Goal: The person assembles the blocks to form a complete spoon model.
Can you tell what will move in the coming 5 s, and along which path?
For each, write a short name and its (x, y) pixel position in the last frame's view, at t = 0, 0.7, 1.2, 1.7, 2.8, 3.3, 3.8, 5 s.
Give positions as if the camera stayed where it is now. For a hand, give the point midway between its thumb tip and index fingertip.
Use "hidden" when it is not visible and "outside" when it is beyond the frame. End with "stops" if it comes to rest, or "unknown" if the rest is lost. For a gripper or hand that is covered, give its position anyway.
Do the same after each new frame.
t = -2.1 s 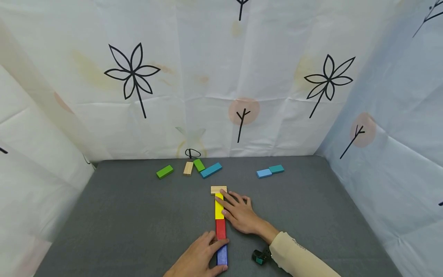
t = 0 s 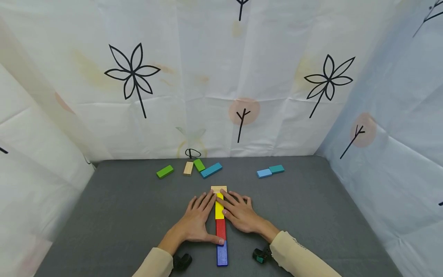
right hand: (219, 205) (218, 205) (218, 203) (218, 201) (219, 200) (222, 195) (224, 192) (227, 190)

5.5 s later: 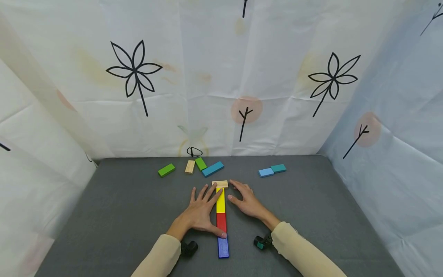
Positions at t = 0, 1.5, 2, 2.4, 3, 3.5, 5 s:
long teal block: (213, 168) (213, 168) (213, 169) (215, 171) (223, 168) (232, 165) (219, 177)
right hand: (228, 189) (217, 165) (215, 167) (217, 171) (225, 170) (235, 167) (221, 177)

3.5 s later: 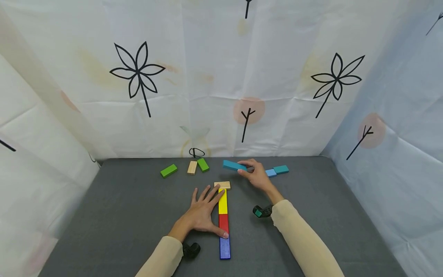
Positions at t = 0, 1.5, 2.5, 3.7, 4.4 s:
long teal block: (235, 166) (222, 178) stops
right hand: (237, 168) (223, 178) (225, 179) (225, 181) (223, 191)

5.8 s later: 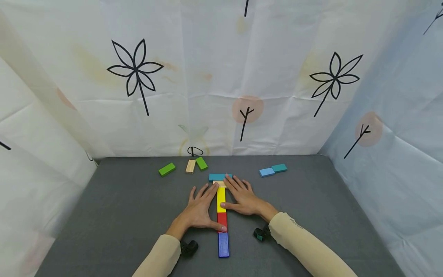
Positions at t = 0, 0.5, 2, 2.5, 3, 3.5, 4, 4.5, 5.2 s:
green block: (167, 169) (167, 169) (167, 169) (167, 169) (167, 169) (172, 169) (174, 169) (174, 170) (195, 163)

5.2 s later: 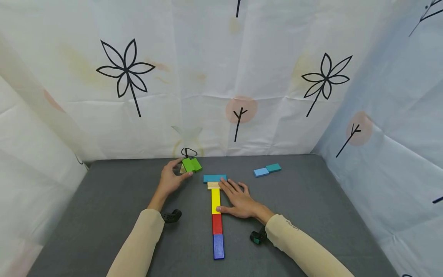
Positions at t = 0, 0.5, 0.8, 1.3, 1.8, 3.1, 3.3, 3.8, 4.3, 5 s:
green block: (188, 165) (206, 160) (214, 161) (221, 164) (225, 167) stops
left hand: (185, 166) (204, 161) (211, 162) (219, 163) (223, 167) (221, 166) (217, 162) (197, 160) (194, 165) (200, 168)

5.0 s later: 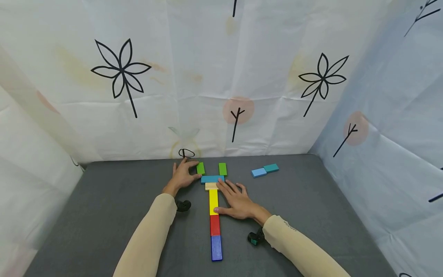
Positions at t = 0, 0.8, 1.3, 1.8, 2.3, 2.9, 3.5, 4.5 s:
plain wooden block: hidden hidden (182, 168) (183, 168) (196, 165) (212, 169) stops
left hand: (198, 169) (193, 166) (181, 167) (181, 168) (194, 165) (211, 170) (210, 172) (208, 172)

